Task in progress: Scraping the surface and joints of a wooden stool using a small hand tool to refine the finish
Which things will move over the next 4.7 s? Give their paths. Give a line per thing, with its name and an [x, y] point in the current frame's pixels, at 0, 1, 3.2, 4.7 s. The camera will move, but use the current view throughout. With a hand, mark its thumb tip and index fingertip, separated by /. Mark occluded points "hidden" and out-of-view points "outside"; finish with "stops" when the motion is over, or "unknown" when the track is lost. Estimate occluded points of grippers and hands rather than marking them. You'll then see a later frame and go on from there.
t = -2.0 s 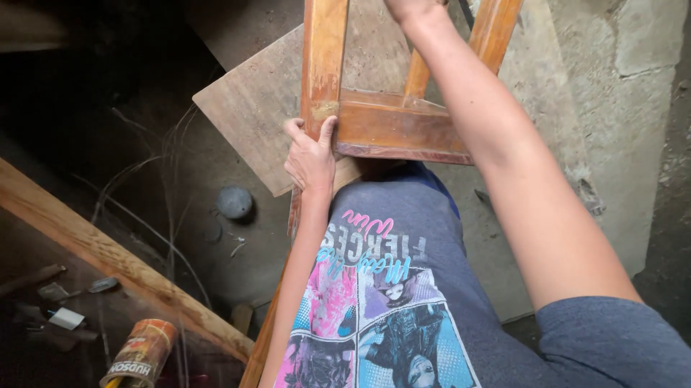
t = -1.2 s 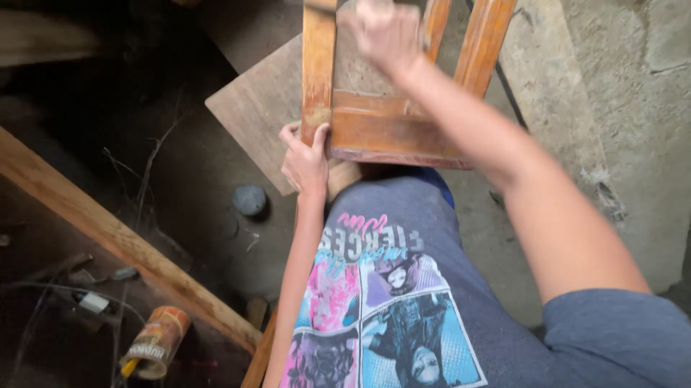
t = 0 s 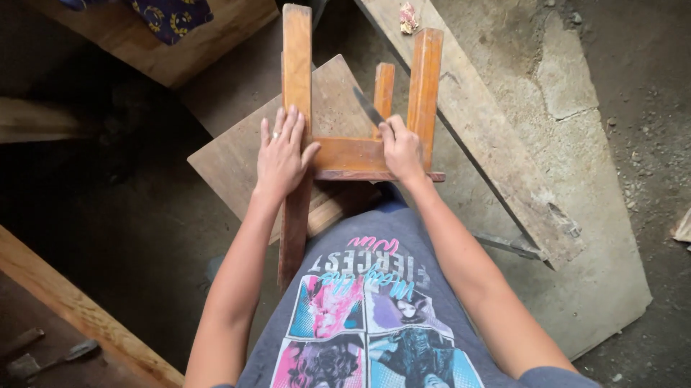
knife with pale wooden handle: [380, 122] hidden hidden [311, 76]
left hand: [316, 138]/[300, 112] [318, 150]/[276, 146] [330, 170]/[281, 162] [321, 171]/[262, 168]
right hand: [382, 124]/[385, 132] [306, 18]/[316, 19] unknown

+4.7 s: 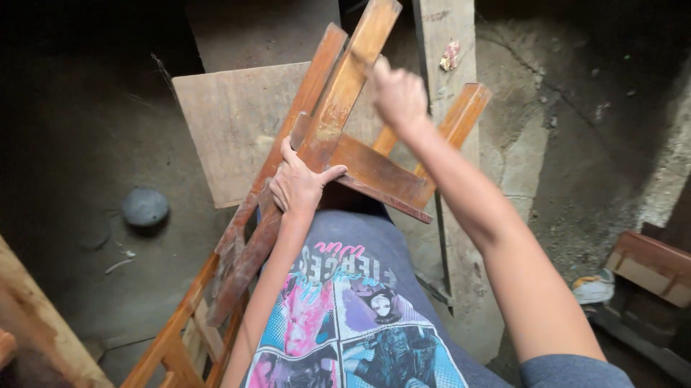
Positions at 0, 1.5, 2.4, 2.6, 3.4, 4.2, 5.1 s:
knife with pale wooden handle: [374, 69] [404, 198] [370, 92] [367, 92] [364, 125] [343, 146] [365, 110]
left hand: [347, 170]/[285, 138] [337, 96]/[333, 81] [336, 76]/[330, 69] [323, 72]/[306, 61] [329, 113]/[309, 111] [319, 135]/[307, 141] [291, 219]/[268, 205]
right hand: [370, 77]/[381, 71] [401, 189]/[399, 198] [386, 98]/[392, 94] [387, 98]/[396, 103] [373, 132]/[386, 130] [350, 141]/[370, 153] [367, 117]/[385, 136]

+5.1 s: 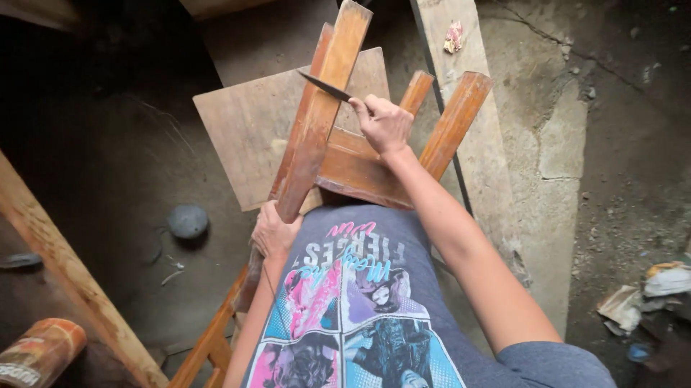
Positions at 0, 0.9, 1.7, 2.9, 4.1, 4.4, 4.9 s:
knife with pale wooden handle: [348, 99] [336, 120] [330, 152] [342, 118] [340, 151] [310, 165] [266, 101]
left hand: [300, 215]/[277, 203] [299, 211]/[274, 206] [297, 211]/[275, 206] [298, 210]/[275, 203] [302, 210]/[274, 198] [262, 175]/[290, 159] [318, 89]/[298, 83]
right hand: [350, 105]/[371, 122] [339, 126]/[361, 140] [337, 145]/[358, 154] [341, 125]/[364, 136] [345, 152]/[369, 161] [316, 161]/[319, 181] [371, 129]/[371, 149]

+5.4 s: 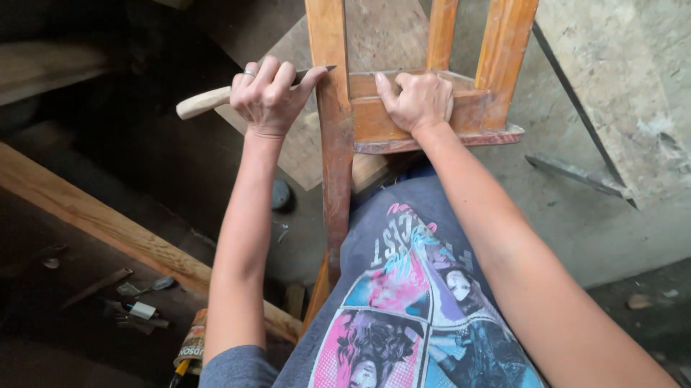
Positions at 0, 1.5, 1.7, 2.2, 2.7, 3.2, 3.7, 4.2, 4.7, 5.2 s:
knife with pale wooden handle: [250, 91] [247, 82] [268, 118] [256, 101] [252, 101] [252, 99] [255, 102] [257, 103] [254, 95] [255, 103]
left hand: [327, 69]/[283, 90] [328, 75]/[282, 92] [343, 116]/[300, 129] [335, 91]/[292, 106] [331, 83]/[286, 101] [336, 91]/[288, 105] [336, 83]/[292, 99] [336, 91]/[290, 106] [336, 82]/[292, 97] [332, 91]/[290, 103]
right hand: [378, 79]/[402, 99] [378, 79]/[405, 101] [378, 80]/[403, 99] [378, 77]/[407, 98] [380, 77]/[406, 98] [379, 77]/[406, 99] [380, 77]/[404, 97] [391, 70]/[408, 88] stops

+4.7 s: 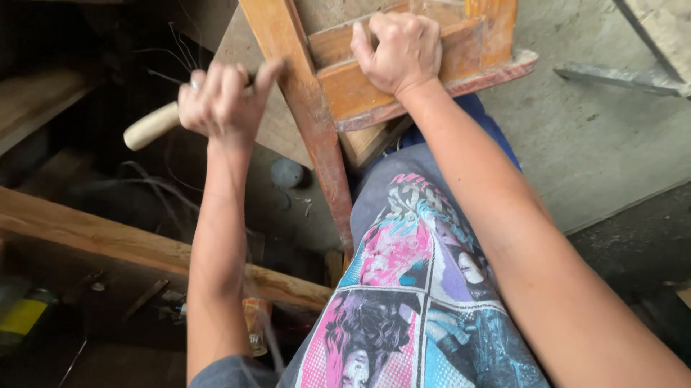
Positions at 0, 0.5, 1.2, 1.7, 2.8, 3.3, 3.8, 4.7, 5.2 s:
knife with pale wooden handle: [200, 103] [203, 114] [209, 116] [206, 107] [220, 113] [213, 96] [223, 109] [211, 94] [223, 106]
left hand: [289, 62]/[244, 93] [286, 75]/[244, 100] [289, 78]/[247, 101] [284, 66]/[247, 89] [298, 73]/[258, 92] [286, 66]/[252, 83] [300, 81]/[257, 107] [287, 59]/[250, 81] [304, 73]/[262, 94]

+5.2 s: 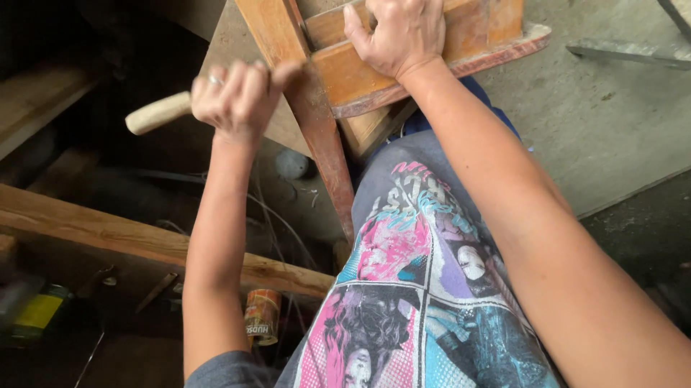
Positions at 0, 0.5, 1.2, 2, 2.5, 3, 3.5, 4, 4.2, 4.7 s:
knife with pale wooden handle: [214, 98] [209, 89] [204, 93] [198, 97] [178, 78] [189, 89] [183, 99] [166, 80] [162, 92] [169, 86]
left hand: [297, 59]/[254, 84] [292, 48]/[255, 75] outside/[199, 10] [280, 54]/[235, 78] [265, 41]/[222, 70] [273, 46]/[229, 67] [269, 58]/[227, 84] [253, 40]/[211, 64] [258, 52]/[209, 79] [249, 42]/[210, 66]

